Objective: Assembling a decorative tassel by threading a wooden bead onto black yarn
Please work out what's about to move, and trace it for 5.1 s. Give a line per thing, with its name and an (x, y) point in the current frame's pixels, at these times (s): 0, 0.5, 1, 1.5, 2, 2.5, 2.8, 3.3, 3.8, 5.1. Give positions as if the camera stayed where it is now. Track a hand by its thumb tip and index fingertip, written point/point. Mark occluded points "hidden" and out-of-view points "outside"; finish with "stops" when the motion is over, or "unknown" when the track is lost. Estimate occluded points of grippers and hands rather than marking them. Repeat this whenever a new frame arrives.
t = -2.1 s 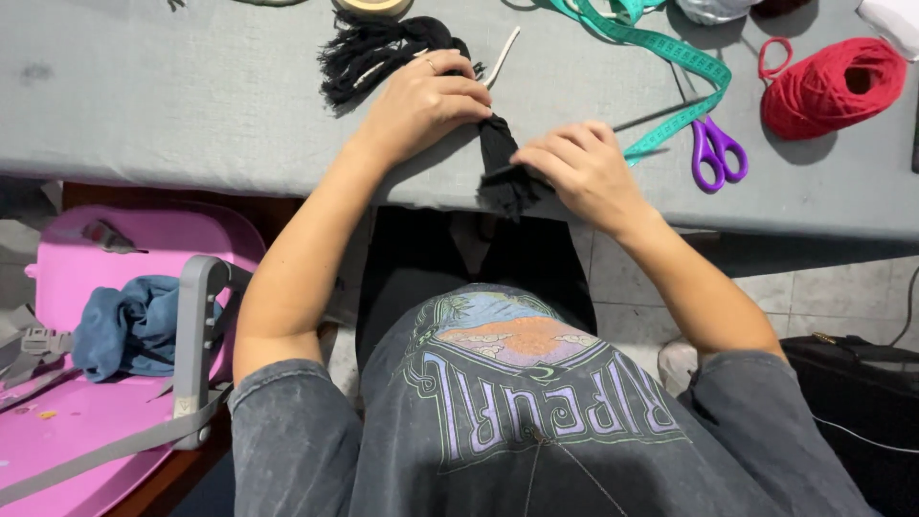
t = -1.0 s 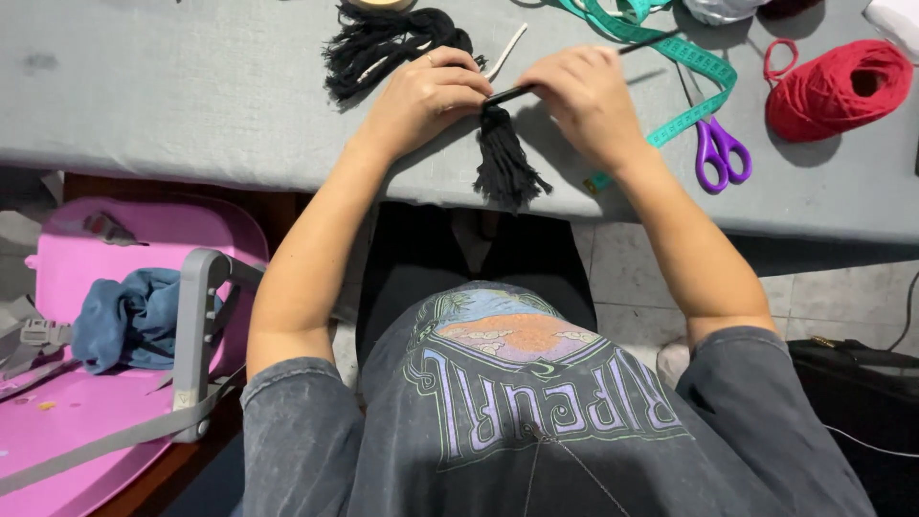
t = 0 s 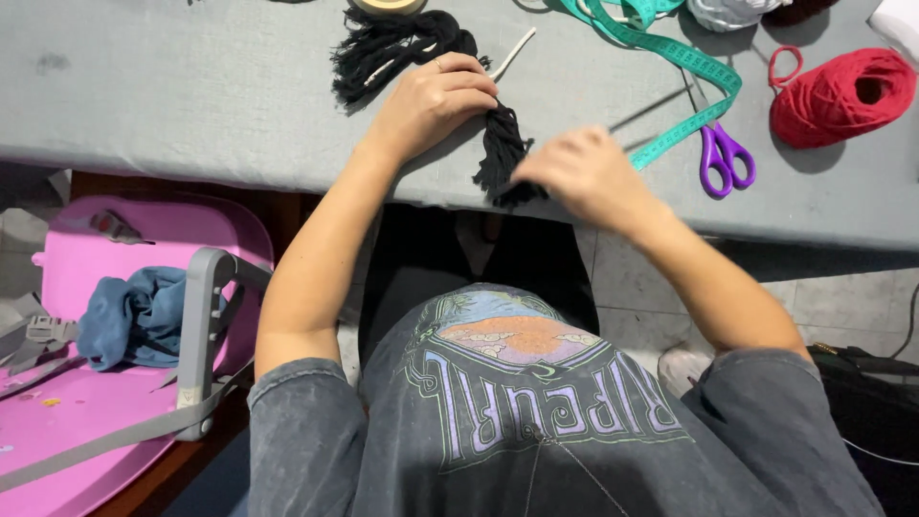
black tail comb: (586, 146) (583, 127) (613, 171) (586, 111) (592, 103) (599, 168) (580, 139) (593, 117) (590, 143) (595, 135)
left hand: (491, 98)/(491, 105) (490, 97)/(489, 103) (488, 98)/(495, 99) (489, 226)/(506, 214) (509, 109)/(501, 107) (507, 119)/(502, 113) stops
right hand: (541, 166)/(518, 170) (536, 139)/(519, 137) (561, 198)/(536, 196) (536, 117)/(518, 107) (538, 120)/(514, 113) (547, 184)/(517, 182) (540, 139)/(517, 139) (552, 130)/(522, 131) (543, 154)/(528, 155) (546, 149)/(528, 142)

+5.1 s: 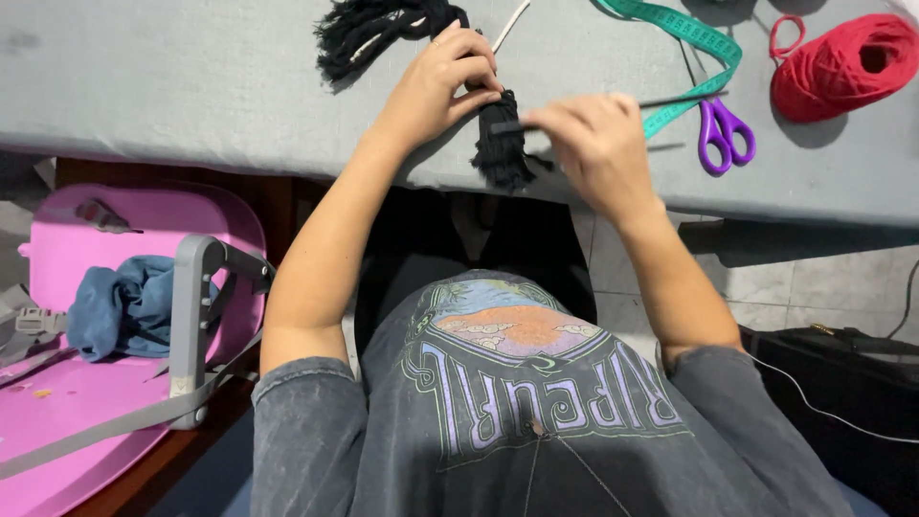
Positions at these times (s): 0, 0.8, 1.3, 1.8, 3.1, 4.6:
black tail comb: (595, 112) (584, 125) (583, 180) (583, 179) (578, 166) (584, 171)
left hand: (503, 95)/(492, 94) (503, 94)/(491, 94) (505, 94)/(490, 92) (504, 96)/(490, 93) (504, 94)/(490, 92) (530, 146)/(546, 119)
right hand: (544, 128)/(525, 121) (530, 138)/(512, 129) (538, 187)/(515, 188) (534, 190)/(512, 193) (528, 178)/(511, 181) (528, 188)/(511, 181)

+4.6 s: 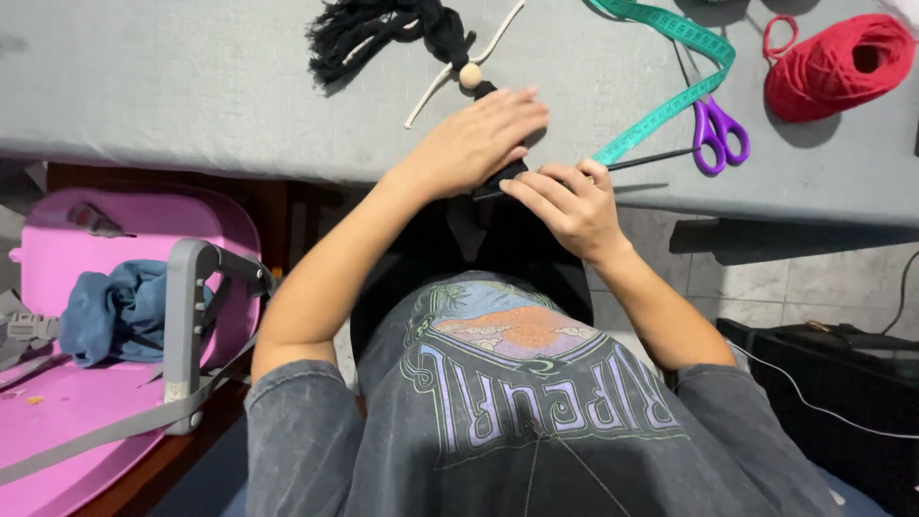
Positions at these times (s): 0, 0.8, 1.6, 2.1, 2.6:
black tail comb: (582, 174) (566, 125) (625, 150) (580, 123) (574, 127)
left hand: (527, 149)/(543, 122) (504, 278)/(530, 224) (480, 112)/(500, 77) (479, 96)/(486, 81) (479, 90)/(481, 80)
right hand: (526, 191)/(509, 184) (523, 126)/(501, 119) (586, 158)/(559, 146) (506, 128)/(530, 98) (520, 131)/(530, 109)

